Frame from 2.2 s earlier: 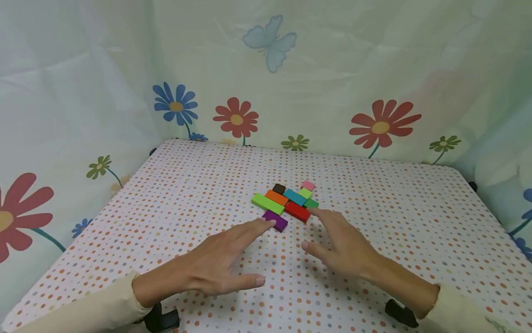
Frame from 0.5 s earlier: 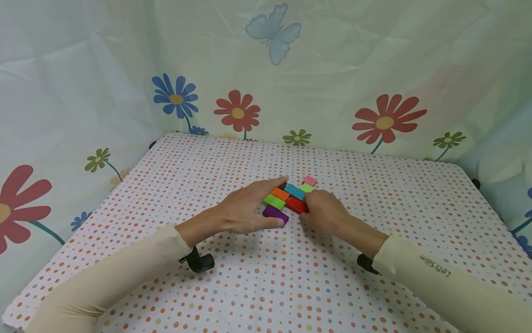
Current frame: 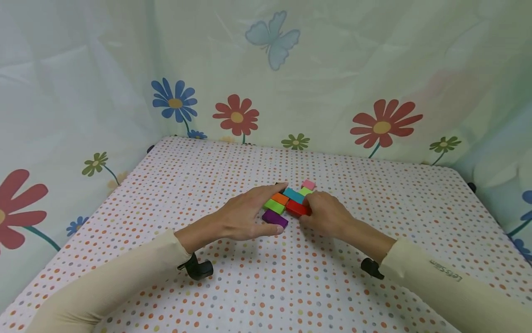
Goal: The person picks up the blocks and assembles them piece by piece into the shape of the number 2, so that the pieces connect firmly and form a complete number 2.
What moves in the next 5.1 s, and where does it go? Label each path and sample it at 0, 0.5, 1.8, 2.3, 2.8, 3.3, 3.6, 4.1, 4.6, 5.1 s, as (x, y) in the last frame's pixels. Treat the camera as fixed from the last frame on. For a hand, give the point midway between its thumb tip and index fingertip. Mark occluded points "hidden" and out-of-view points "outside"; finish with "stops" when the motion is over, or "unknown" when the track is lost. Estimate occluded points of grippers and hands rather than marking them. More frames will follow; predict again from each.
red block: (298, 209) (303, 220) (308, 263) (309, 276) (309, 283) stops
left hand: (297, 206) (297, 209) (294, 228) (291, 234) (287, 234) (283, 232) (282, 227) (281, 220) (277, 220) unknown
right hand: (315, 214) (319, 223) (323, 268) (323, 283) (324, 288) (324, 289) (316, 265) (306, 227) (297, 208) (291, 208)

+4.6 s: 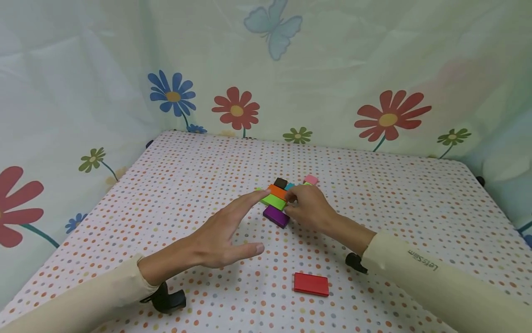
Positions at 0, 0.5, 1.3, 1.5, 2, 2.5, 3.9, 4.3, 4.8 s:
long lime green block: (272, 201) (272, 201) (269, 199) (269, 200) (268, 199) (270, 201) (268, 263) (269, 271) (272, 276)
right hand: (299, 204) (293, 204) (295, 210) (293, 209) (293, 209) (291, 210) (292, 269) (296, 277) (300, 283)

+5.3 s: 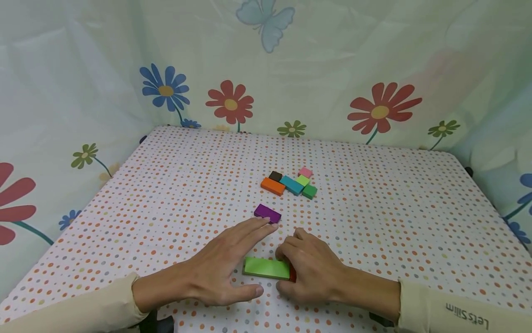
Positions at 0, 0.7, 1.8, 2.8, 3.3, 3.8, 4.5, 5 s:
purple block: (268, 213) (268, 213) (268, 213) (268, 213) (269, 221) (268, 237) (266, 246) (268, 246)
right hand: (290, 271) (278, 256) (284, 216) (285, 218) (286, 225) (285, 238) (282, 247) (284, 242)

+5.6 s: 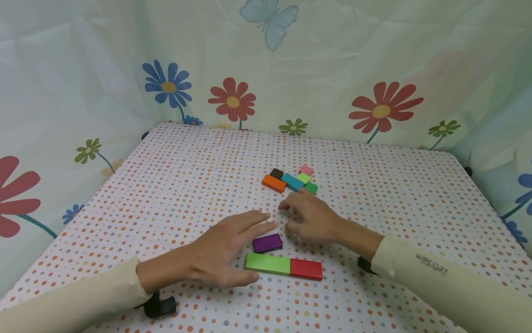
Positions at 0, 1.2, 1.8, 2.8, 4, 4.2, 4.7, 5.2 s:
teal blue block: (293, 181) (291, 180) (289, 179) (295, 191) (294, 234) stops
left hand: (279, 249) (268, 270) stops
right hand: (295, 218) (307, 182) (306, 184) (310, 194) (306, 236) (305, 239) (302, 239) (301, 228)

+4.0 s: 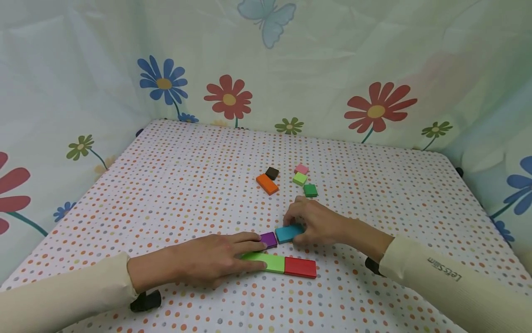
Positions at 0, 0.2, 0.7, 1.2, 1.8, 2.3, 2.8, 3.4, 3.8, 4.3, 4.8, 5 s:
small dark green block: (310, 191) (310, 191) (310, 191) (310, 191) (310, 191) (310, 191) (311, 190) (310, 190) (310, 191) (310, 199) (311, 210) (309, 214)
right hand: (301, 235) (299, 237) (297, 238) (296, 227) (322, 190) (324, 189) (324, 191) (324, 191) (324, 193) (325, 201) (325, 212) (324, 216)

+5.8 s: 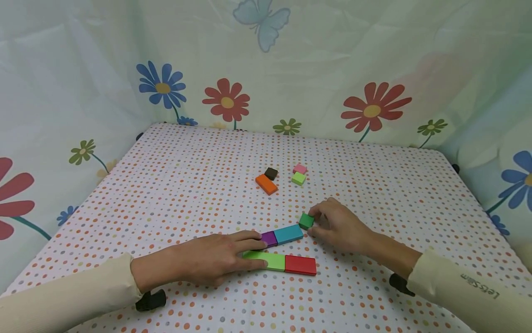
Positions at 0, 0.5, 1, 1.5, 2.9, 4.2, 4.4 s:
right hand: (321, 224) (321, 228) (322, 230) (322, 231) (323, 198) (313, 181) (313, 180)

